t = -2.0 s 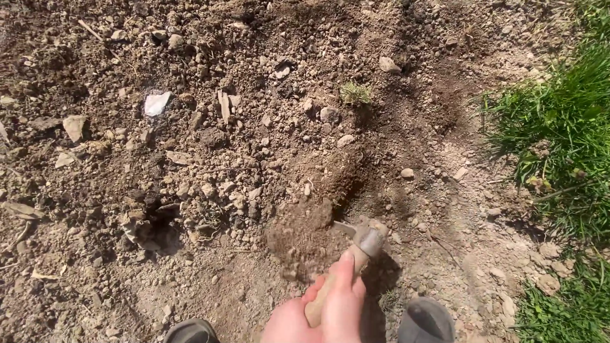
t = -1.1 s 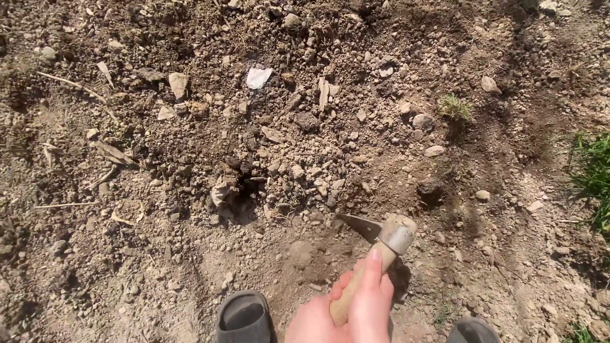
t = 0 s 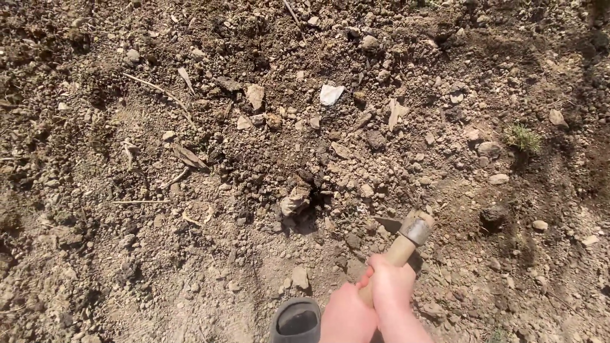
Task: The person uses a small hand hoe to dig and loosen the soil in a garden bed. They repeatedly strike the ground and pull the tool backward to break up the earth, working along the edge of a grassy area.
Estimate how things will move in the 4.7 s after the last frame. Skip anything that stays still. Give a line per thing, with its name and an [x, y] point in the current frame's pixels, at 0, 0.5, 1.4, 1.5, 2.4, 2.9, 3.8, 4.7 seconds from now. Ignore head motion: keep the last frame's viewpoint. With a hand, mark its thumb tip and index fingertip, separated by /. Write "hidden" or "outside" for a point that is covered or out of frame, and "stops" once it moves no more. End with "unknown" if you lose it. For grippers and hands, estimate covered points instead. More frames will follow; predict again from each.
small hand hoe with wooden handle: [404, 245] [442, 275] [516, 279] [563, 274] outside [531, 340] outside outside
left hand: [378, 286]/[371, 305] [410, 330]/[396, 330] [475, 340]/[463, 339] [509, 329]/[494, 335] outside outside outside outside
right hand: [370, 261]/[377, 262] [401, 292]/[408, 295] [476, 288]/[480, 291] [514, 282]/[521, 281] [580, 296]/[585, 301] [497, 341]/outside outside outside

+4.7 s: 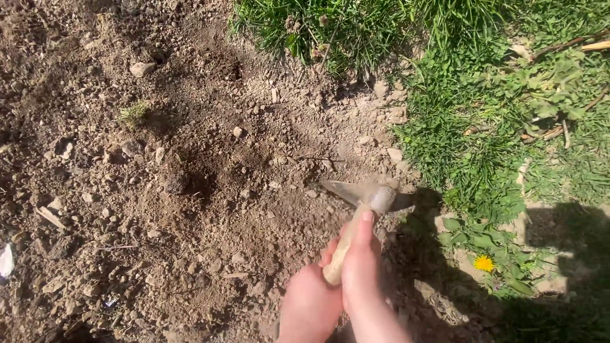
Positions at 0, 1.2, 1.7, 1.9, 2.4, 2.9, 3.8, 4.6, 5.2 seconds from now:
small hand hoe with wooden handle: [364, 212] [368, 239] [327, 228] [283, 213] [229, 266] [196, 310] [153, 335] outside outside
left hand: [347, 274]/[336, 285] [341, 300]/[340, 306] [316, 300]/[315, 305] [276, 287]/[285, 288] [242, 340]/[251, 342] outside outside outside outside
right hand: [368, 212]/[342, 233] [376, 236]/[347, 254] [335, 232]/[307, 255] [286, 214]/[265, 243] [228, 267]/[228, 293] [188, 315]/[197, 342] outside outside outside

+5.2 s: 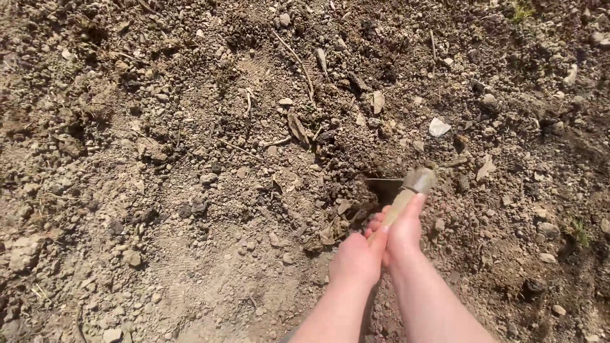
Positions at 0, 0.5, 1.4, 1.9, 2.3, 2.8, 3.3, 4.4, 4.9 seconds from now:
small hand hoe with wooden handle: [406, 195] [377, 239] [341, 190] [318, 134] [304, 187] [276, 198] [305, 198] [362, 207] [354, 293]
left hand: [385, 226]/[376, 254] [356, 279]/[348, 304] [326, 229]/[326, 263] [305, 172]/[312, 207] [290, 228]/[297, 263] [261, 239]/[274, 270] [290, 240]/[295, 266] [333, 252]/[337, 277] [327, 334]/outside
right hand: [423, 195]/[384, 208] [392, 244]/[356, 255] [356, 188]/[325, 209] [332, 129]/[305, 156] [320, 183]/[292, 209] [291, 196]/[267, 222] [321, 196]/[292, 220] [381, 208]/[339, 224] [368, 299]/[331, 311]

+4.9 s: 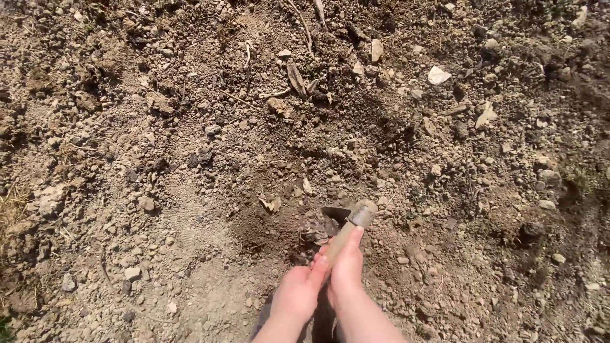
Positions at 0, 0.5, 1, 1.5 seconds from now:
small hand hoe with wooden handle: [350, 225] [428, 211] [433, 232] [352, 248]
left hand: [325, 259]/[319, 290] [406, 250]/[392, 267] [403, 273]/[392, 286] [331, 291]/[326, 304]
right hand: [363, 229]/[329, 241] [445, 215]/[403, 222] [423, 235]/[396, 246] [347, 250]/[330, 267]

